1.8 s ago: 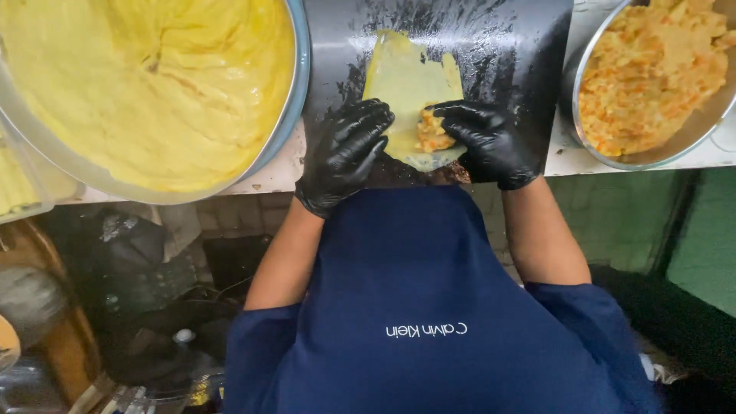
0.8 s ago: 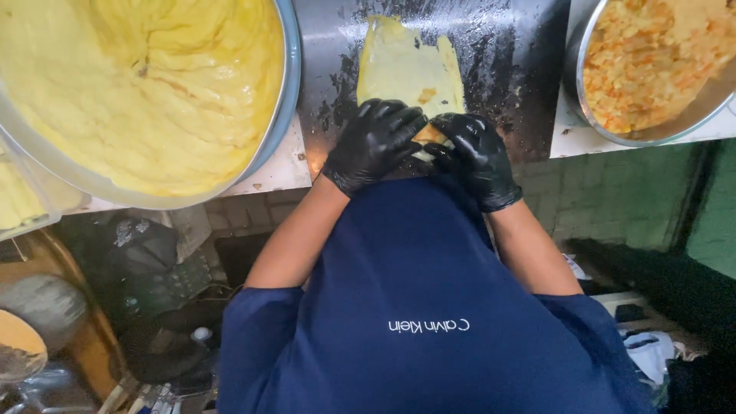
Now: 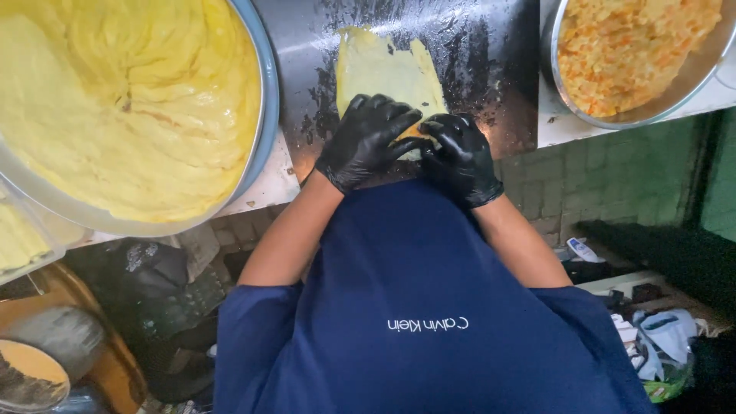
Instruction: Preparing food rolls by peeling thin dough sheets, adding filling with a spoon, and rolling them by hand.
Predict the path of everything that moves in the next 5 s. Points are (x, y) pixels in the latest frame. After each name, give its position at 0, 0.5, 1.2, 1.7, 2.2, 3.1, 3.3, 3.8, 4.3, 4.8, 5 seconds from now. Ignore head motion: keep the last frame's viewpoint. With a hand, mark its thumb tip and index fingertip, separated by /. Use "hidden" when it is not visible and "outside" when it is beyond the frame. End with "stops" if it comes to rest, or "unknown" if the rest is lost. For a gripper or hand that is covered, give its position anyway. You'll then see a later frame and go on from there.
thin yellow dough sheet with torn edge: (389, 83) (389, 83) (389, 83) (389, 83) (389, 83) (386, 89) (386, 88) (384, 85) (378, 72) (382, 78) (380, 79)
portion of orange vegetable filling: (415, 133) (404, 132) (398, 129) (396, 132) (400, 131) (394, 129) (397, 129) hidden hidden hidden hidden
left hand: (419, 142)/(418, 116) (403, 145)/(400, 115) (376, 141)/(378, 125) (375, 145)/(378, 130) (381, 147)/(382, 131) (391, 156)/(383, 151) (394, 149)/(379, 146) (383, 120)/(378, 103) (382, 127)/(378, 108) (375, 140)/(372, 111) (370, 129)/(367, 117)
right hand: (418, 149)/(429, 125) (697, 120)/(691, 104) (436, 139)/(447, 93) (419, 143)/(424, 113) (456, 130)/(487, 91) (432, 164)/(435, 135) (405, 156)/(407, 139) (401, 123)/(400, 108) (396, 136)/(393, 120) (412, 138)/(410, 117) (412, 131)/(413, 121)

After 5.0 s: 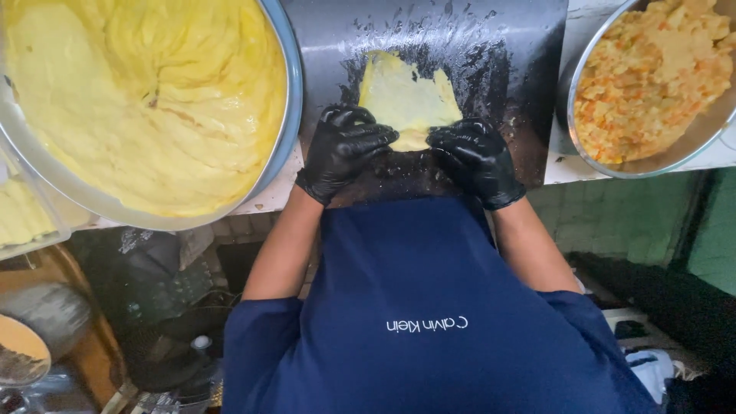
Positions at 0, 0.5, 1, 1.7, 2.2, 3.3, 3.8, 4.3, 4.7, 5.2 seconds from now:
thin yellow dough sheet with torn edge: (408, 106) (407, 105) (412, 105) (418, 97) (411, 100) (420, 84) (413, 80) (419, 68) (416, 72) (415, 161)
left hand: (391, 150)/(389, 138) (371, 150)/(369, 143) (404, 166)/(402, 158) (407, 106)/(400, 75) (401, 136)/(400, 112) (408, 92)/(406, 67) (406, 56)/(393, 34) (411, 83)/(406, 63) (403, 80)/(406, 52) (407, 161)/(401, 153)
right hand: (431, 157)/(433, 148) (445, 159)/(454, 126) (416, 160)/(422, 130) (426, 105)/(442, 69) (425, 124)/(433, 99) (435, 107)/(441, 87) (416, 90)/(421, 66) (424, 75)/(435, 56) (415, 92)/(419, 55) (403, 183)/(399, 153)

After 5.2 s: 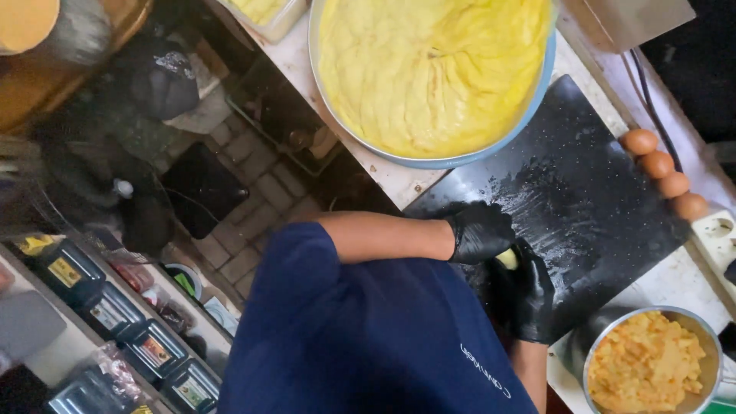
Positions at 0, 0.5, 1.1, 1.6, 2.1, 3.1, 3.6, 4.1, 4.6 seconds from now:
thin yellow dough sheet with torn edge: (506, 258) (452, 239) outside outside outside outside outside hidden hidden
round thin yellow dough sheet: hidden hidden hidden hidden hidden hidden (395, 4) outside (412, 1)
left hand: (512, 252)/(508, 244) (430, 236)/(433, 226) outside outside outside outside outside outside outside
right hand: (494, 261)/(518, 243) (439, 249)/(457, 214) outside outside outside outside outside (454, 3)/outside outside

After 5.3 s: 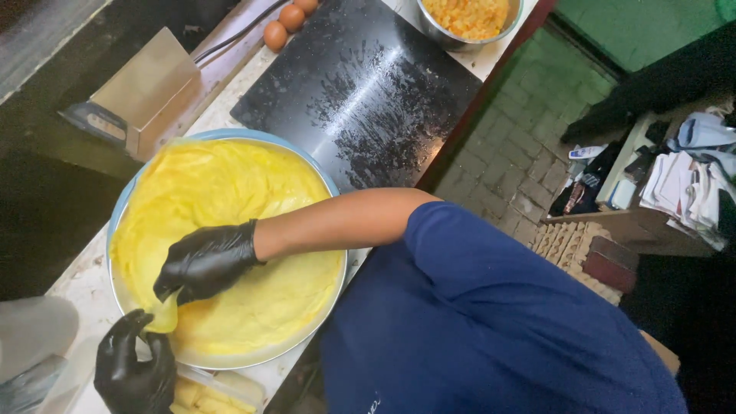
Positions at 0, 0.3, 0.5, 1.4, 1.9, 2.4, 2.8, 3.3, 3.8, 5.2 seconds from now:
round thin yellow dough sheet: (164, 310) (153, 356) (197, 358) (379, 101) (377, 94) stops
portion of orange vegetable filling: hidden hidden hidden hidden hidden hidden hidden (483, 12) outside (402, 99)
left hand: (141, 329)/(146, 314) (120, 388)/(114, 375) (127, 379)/(122, 379) (349, 71)/(351, 77) (390, 124)/(373, 98) (485, 90)/(478, 45) (495, 85)/(483, 41) (495, 102)/(470, 57) (446, 101)/(427, 64) (403, 114)/(393, 105)
right hand: (183, 301)/(158, 294) (178, 339)/(169, 333) (214, 324)/(195, 324) (394, 56)/(386, 45) (439, 103)/(425, 83) (493, 15)/outside (489, 5)/(491, 1) (486, 24)/(480, 10) outside (410, 101)/(405, 83)

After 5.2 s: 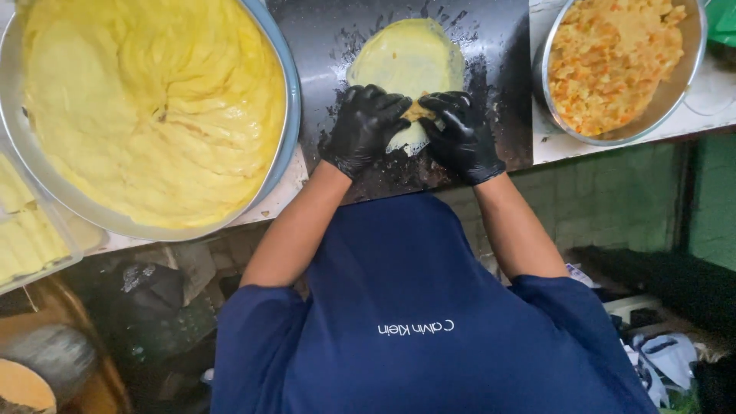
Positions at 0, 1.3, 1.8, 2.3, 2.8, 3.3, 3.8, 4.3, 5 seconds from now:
left hand: (411, 124)/(409, 106) (416, 119)/(416, 102) (420, 123)/(421, 101) (408, 129)/(406, 98) (399, 121)/(394, 102) (416, 128)/(420, 109) (387, 113)/(386, 102) (397, 145)/(402, 126) (414, 131)/(407, 124)
right hand: (417, 121)/(426, 100) (449, 106)/(466, 92) (650, 79)/(663, 68) (426, 114)/(438, 94) (418, 112)/(427, 105) (425, 116)/(431, 110) (650, 84)/(654, 87) (514, 136)/(531, 114) (426, 120)/(434, 104)

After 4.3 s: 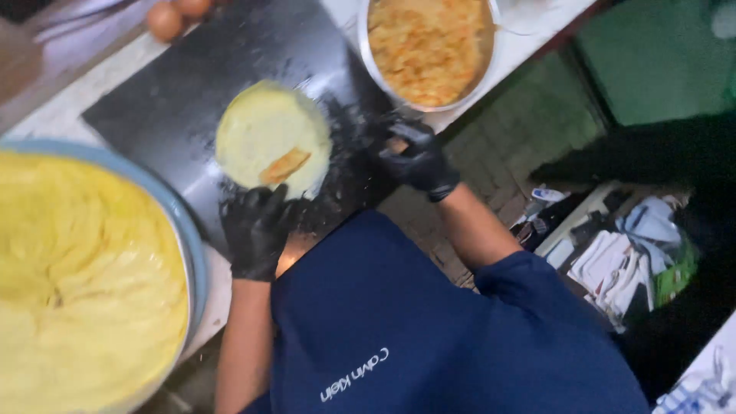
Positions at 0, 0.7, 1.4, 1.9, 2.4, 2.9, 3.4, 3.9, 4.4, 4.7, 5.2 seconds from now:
round thin yellow dough sheet: (273, 139) (270, 139) (269, 122) (267, 122) (272, 128) (267, 124) (266, 122) (270, 116) (262, 125) (263, 123) (262, 115)
left hand: (293, 203)/(287, 187) (294, 189)/(285, 186) (245, 155)/(232, 145) (285, 167)/(278, 155) (249, 187)/(239, 179) (277, 179)/(273, 173) (264, 166)/(261, 143) (242, 117)/(213, 99) (259, 159)/(238, 144) (269, 157)/(262, 143) (241, 126)/(240, 125)
right hand: (374, 149)/(375, 126) (298, 174)/(299, 157) (284, 132)/(279, 124) (285, 176)/(274, 161) (317, 169)/(313, 151) (300, 176)/(290, 156) (280, 161)/(267, 142) (271, 121)/(285, 82) (274, 160)/(270, 129) (279, 159)/(264, 125) (262, 153)/(256, 139)

